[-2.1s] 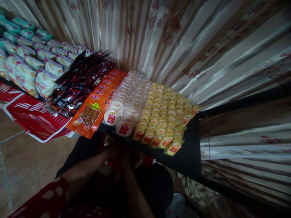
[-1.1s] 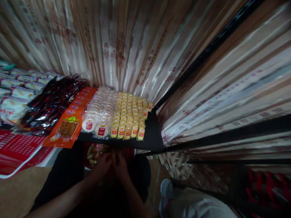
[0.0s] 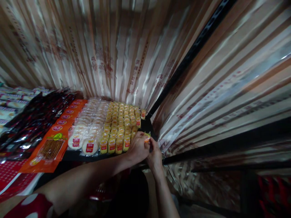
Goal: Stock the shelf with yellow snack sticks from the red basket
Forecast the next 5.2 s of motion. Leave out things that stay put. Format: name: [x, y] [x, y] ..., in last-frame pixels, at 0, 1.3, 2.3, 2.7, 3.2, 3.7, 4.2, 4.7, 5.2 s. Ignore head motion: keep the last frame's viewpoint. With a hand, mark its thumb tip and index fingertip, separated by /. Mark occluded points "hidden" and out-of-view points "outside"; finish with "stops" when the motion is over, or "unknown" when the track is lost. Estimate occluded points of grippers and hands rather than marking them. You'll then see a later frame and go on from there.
yellow snack stick packet: [147, 139] [140, 124] stops
yellow snack stick packet: hidden hidden hidden hidden hidden [93, 177] [112, 173] [128, 164] [151, 146]
right hand: [146, 144]/[148, 136] [139, 128]/[140, 123] [93, 176]/[90, 174] unknown

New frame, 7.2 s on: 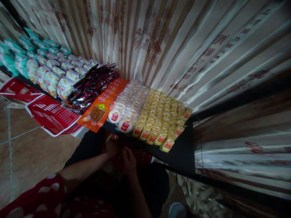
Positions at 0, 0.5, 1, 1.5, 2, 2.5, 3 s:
yellow snack stick packet: hidden hidden hidden [123, 150] [146, 157] [185, 159] [181, 141]

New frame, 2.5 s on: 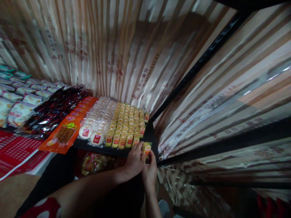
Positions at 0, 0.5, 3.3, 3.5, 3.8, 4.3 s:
yellow snack stick packet: [146, 150] [144, 137] [142, 134] stops
right hand: [144, 156]/[149, 150] [142, 140]/[145, 137] unknown

